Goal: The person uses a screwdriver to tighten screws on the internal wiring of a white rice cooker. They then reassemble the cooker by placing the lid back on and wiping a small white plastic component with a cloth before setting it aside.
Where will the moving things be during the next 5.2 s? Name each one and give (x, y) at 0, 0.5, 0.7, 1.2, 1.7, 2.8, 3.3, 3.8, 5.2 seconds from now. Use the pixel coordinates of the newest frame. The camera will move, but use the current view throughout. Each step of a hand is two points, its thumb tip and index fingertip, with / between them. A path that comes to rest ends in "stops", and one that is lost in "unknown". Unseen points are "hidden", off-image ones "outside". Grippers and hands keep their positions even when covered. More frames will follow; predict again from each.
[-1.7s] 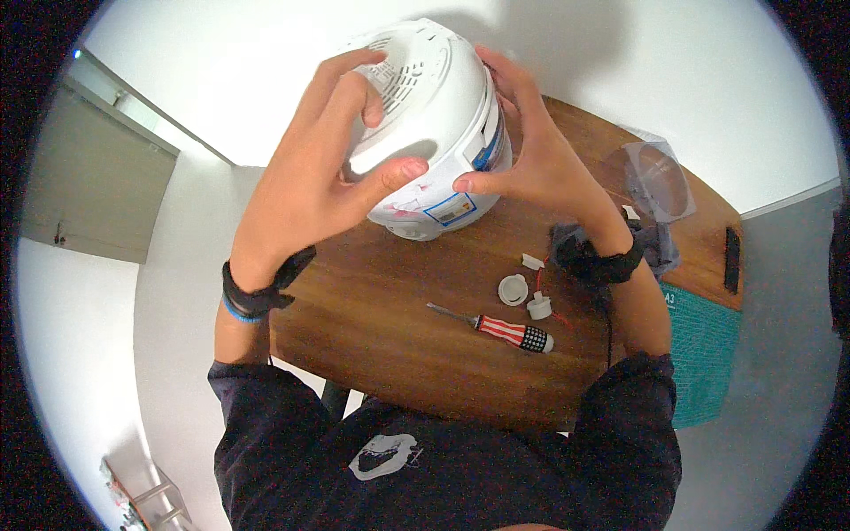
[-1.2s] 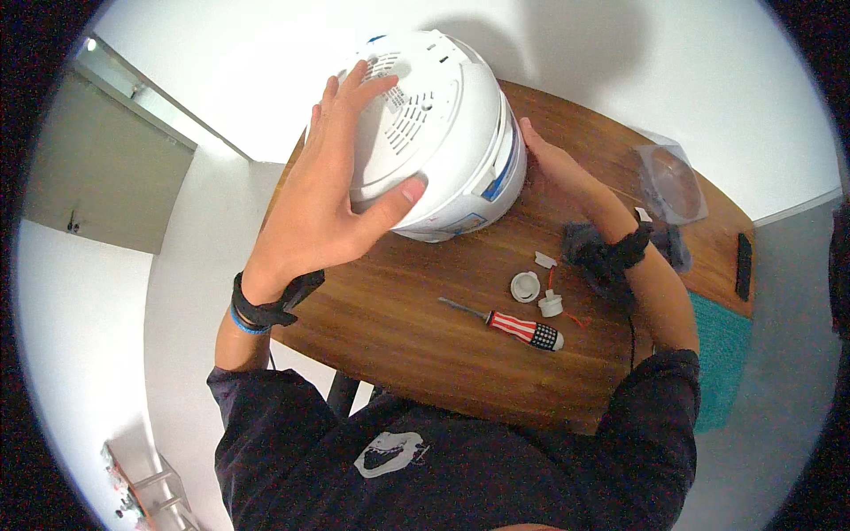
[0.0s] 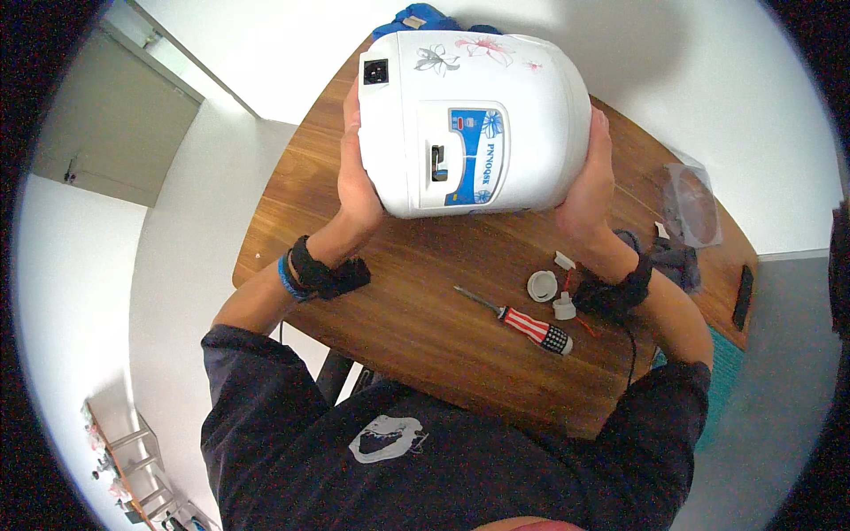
white rice cooker: (471, 125) (461, 126) (465, 125) (475, 128) (526, 111) (539, 115) (551, 127) (538, 110) (508, 78)
left hand: (353, 116)/(369, 77) (356, 118)/(368, 92) (344, 121)/(348, 83) (442, 185)/(417, 63) (451, 182)/(458, 84) (527, 206)/(559, 87) (533, 179)/(548, 66) (523, 141)/(529, 46) (420, 54)/outside
right hand: (599, 113)/(562, 93) (584, 101)/(557, 88) (568, 110)/(576, 81) (571, 100)/(545, 96) (627, 108)/(601, 103) (538, 202)/(551, 179) (547, 187)/(562, 170) (549, 225)/(561, 174) (668, 190)/(701, 146)

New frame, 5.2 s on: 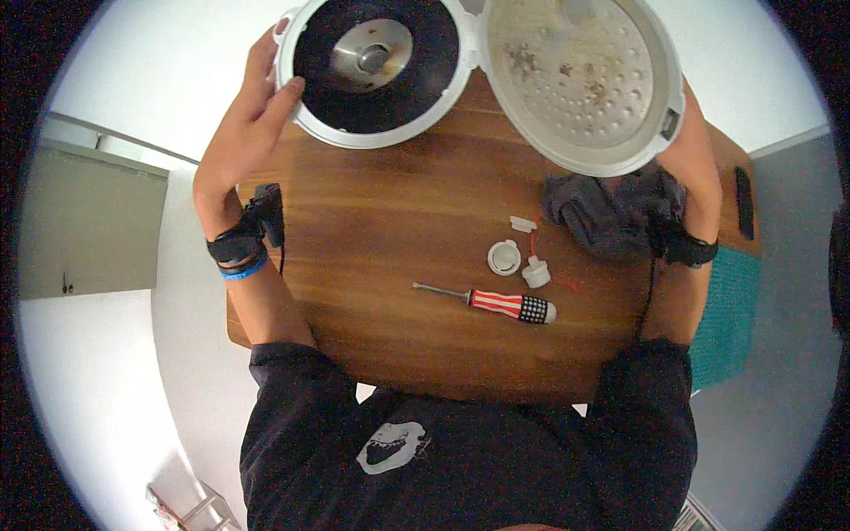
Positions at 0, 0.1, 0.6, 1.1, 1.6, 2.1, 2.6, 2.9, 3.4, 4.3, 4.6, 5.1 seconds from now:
white rice cooker: (385, 64) (382, 61) (430, 62) (464, 108) (462, 119) (482, 133) (492, 118) (496, 101) (498, 103) (506, 73) (481, 52) (476, 55)
small white plastic cup-shaped part: (537, 272) (537, 272) (537, 272) (537, 272) (537, 272) (537, 272) (537, 272) (535, 274) (543, 255) (545, 195) (549, 193) (544, 181)
red wire with white connector: (530, 235) (530, 235) (530, 235) (530, 235) (530, 235) (530, 235) (530, 235) hidden hidden (553, 248) stops
left hand: (298, 79)/(290, 21) (298, 78)/(288, 22) (341, 73)/(333, 27) (365, 88)/(366, 67) (395, 155)/(405, 88) (468, 194)/(456, 150) (531, 168)/(493, 139) (530, 164)/(491, 134) (476, 238)/(502, 184) (494, 187)/(536, 159) (501, 196)/(531, 170) (511, 192)/(532, 153)
right hand: (613, 112)/(634, 50) (620, 106)/(644, 51) (681, 84)/(695, 56) (714, 18)/(689, 3) (690, 59)/(661, 31) (549, 234)/(538, 231) (562, 239)/(563, 229) (539, 275)/(532, 252) (548, 256)/(551, 243) (549, 199)/(551, 183) (552, 193)/(559, 181) (549, 183)/(550, 167)

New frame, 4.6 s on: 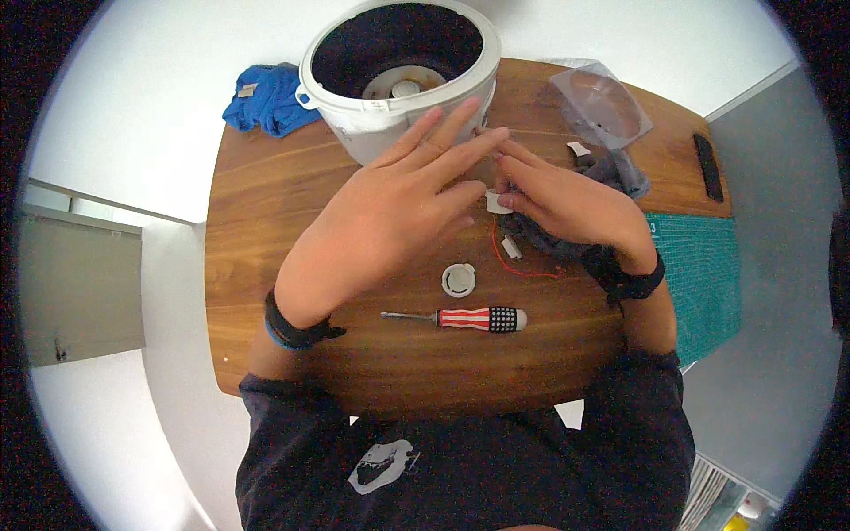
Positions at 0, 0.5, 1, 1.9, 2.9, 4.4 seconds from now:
small white plastic cup-shaped part: (498, 202) (492, 191) (476, 179) (469, 162) (470, 176) (465, 171)
dark gray cloth: (564, 219) (564, 219) (564, 219) (539, 206) (536, 209) (529, 207)
left hand: (447, 215)/(472, 184) (460, 208)/(475, 165) (469, 197)/(458, 182) (470, 153)/(471, 163) (483, 203)/(475, 162) (464, 192)/(467, 150)
right hand: (503, 200)/(508, 187) (498, 191)/(497, 174) (487, 202)/(477, 165) (514, 179)/(508, 145) (513, 187)/(494, 156) (499, 197)/(494, 166)

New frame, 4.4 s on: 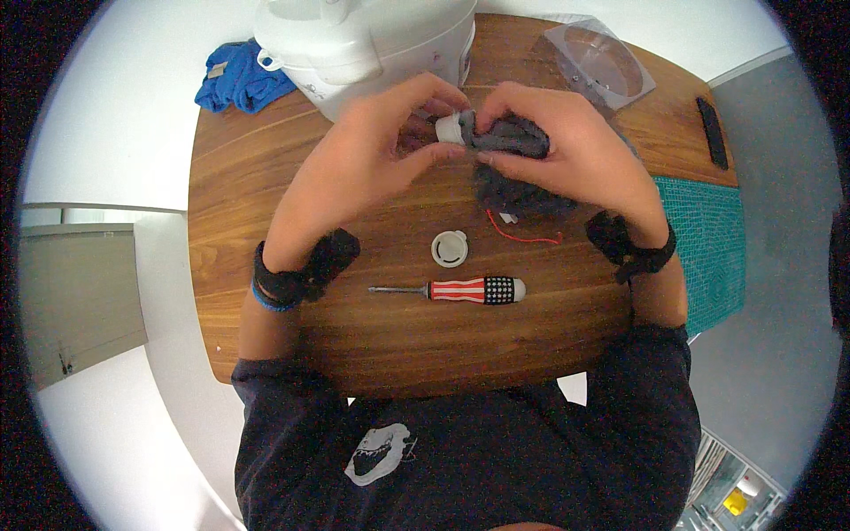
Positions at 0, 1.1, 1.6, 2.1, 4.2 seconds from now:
small white plastic cup-shaped part: (450, 129) (444, 122) (436, 119) (456, 131) (456, 134)
left hand: (451, 153)/(453, 107) (446, 144)/(454, 101) (432, 136)/(444, 98) (451, 151)/(460, 111) (458, 157)/(466, 113)
right hand: (490, 157)/(483, 123) (502, 140)/(467, 120) (509, 130)/(494, 107) (503, 129)/(506, 105) (502, 128)/(499, 103)

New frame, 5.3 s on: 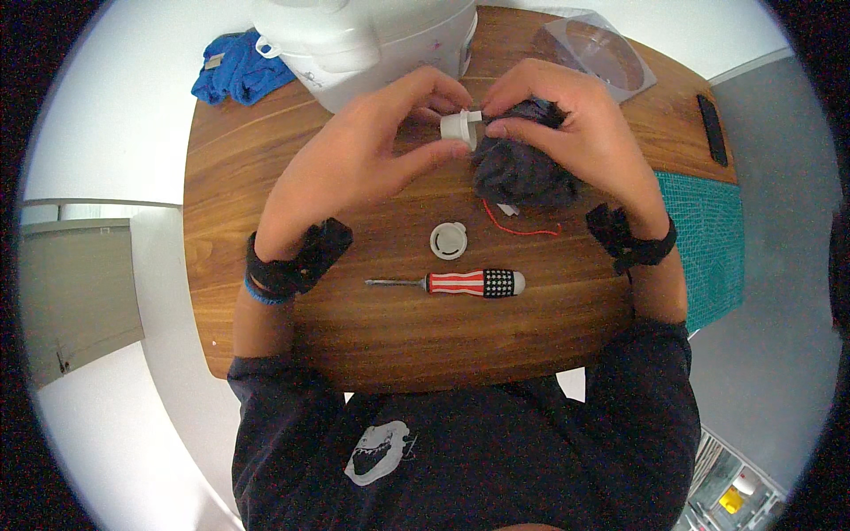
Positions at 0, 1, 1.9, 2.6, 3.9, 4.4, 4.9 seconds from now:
right hand: (497, 129)/(496, 108) (499, 126)/(492, 104) (502, 127)/(501, 115) (500, 122)/(499, 100) (503, 106)/(495, 90) (497, 119)/(497, 102) (501, 123)/(499, 102)

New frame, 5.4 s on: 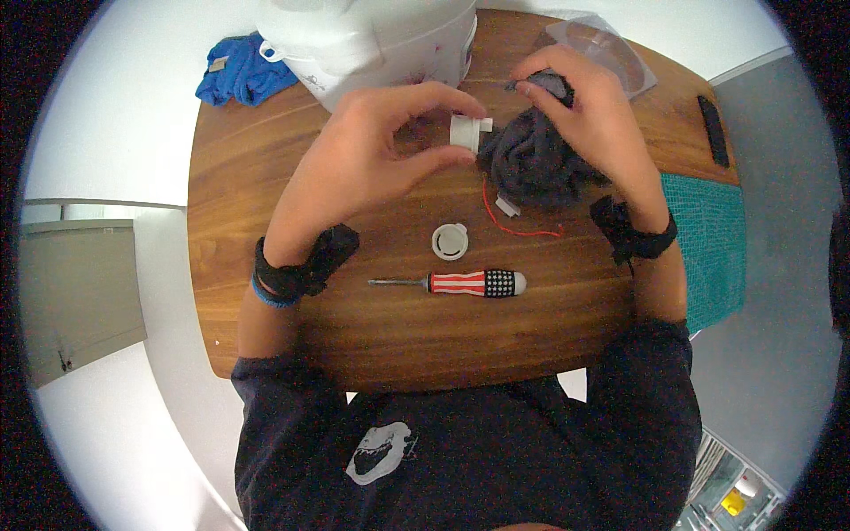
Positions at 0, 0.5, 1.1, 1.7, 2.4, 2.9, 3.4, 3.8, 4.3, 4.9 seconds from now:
small white plastic cup-shaped part: (466, 133) (464, 125) (459, 120) (446, 125) (444, 145) (441, 147) (435, 141) (433, 143) (445, 140) (451, 145)
left hand: (463, 155)/(469, 115) (463, 148)/(470, 107) (451, 137)/(464, 101) (457, 141)/(459, 117) (461, 151)/(454, 138) (459, 154)/(460, 142) (463, 152)/(461, 141) (461, 159)/(461, 143) (462, 165)/(463, 107) (463, 173)/(463, 122)
right hand: (521, 91)/(522, 73) (513, 101)/(517, 82) (508, 119)/(512, 102) (501, 116)/(505, 97) (487, 163)/(494, 131) (491, 168)/(486, 131) (481, 155)/(484, 123) (489, 157)/(492, 137) (494, 135)/(485, 114) (491, 148)/(486, 120)

